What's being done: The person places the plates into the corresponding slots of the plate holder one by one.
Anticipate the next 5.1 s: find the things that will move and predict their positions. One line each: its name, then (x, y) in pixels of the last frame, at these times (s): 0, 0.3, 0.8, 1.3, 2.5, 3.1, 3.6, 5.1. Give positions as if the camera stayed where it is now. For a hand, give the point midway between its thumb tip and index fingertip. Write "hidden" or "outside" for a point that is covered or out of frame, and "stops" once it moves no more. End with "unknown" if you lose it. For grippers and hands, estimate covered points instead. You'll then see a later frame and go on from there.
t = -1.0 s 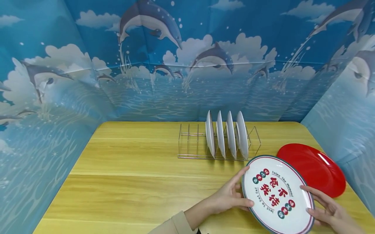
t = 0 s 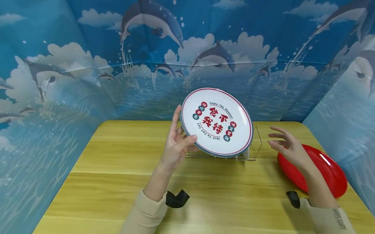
large white plate with red Chinese characters: (217, 123) (190, 112) (173, 115) (190, 123) (202, 129) stops
left hand: (192, 121) (167, 114) (159, 117) (186, 122) (212, 132) (211, 135) (210, 136) (273, 173)
right hand: (276, 135) (263, 135) (261, 137) (260, 137) (260, 137) (260, 137) (260, 138) (352, 171)

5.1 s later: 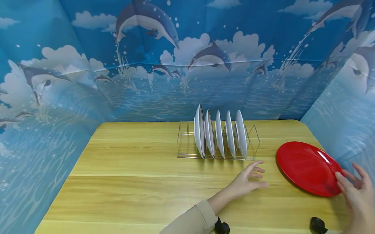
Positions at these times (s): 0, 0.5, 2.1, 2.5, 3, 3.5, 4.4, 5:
red plate: (310, 169) (310, 169) (306, 163) (296, 149) (267, 132) (224, 110) (159, 106) (179, 120)
left hand: (271, 171) (272, 166) (285, 159) (277, 147) (251, 132) (209, 112) (149, 110) (177, 121)
right hand: (351, 168) (356, 174) unknown

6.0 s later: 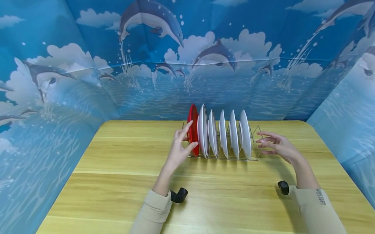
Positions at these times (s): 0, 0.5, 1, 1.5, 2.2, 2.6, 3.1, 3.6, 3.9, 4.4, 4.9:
large white plate with red Chinese characters: (203, 131) (203, 131) (203, 131) (203, 131) (192, 124) (191, 122) (190, 123) (190, 123) (190, 123) (191, 120) (197, 115)
red plate: (193, 129) (193, 130) (193, 130) (193, 130) (183, 119) (181, 117) (180, 118) (180, 118) (180, 118) (181, 114) (187, 107)
metal wire plate rack holding plates: (221, 143) (221, 143) (221, 143) (222, 144) (211, 146) stops
left hand: (200, 132) (205, 138) (203, 144) (202, 142) (187, 131) (184, 128) (195, 143) (235, 168) (244, 167) (238, 167) (229, 172)
right hand: (264, 137) (264, 138) (264, 137) (265, 139) (251, 160) (244, 165) (255, 151) (252, 147) (251, 148) (250, 154) (245, 165)

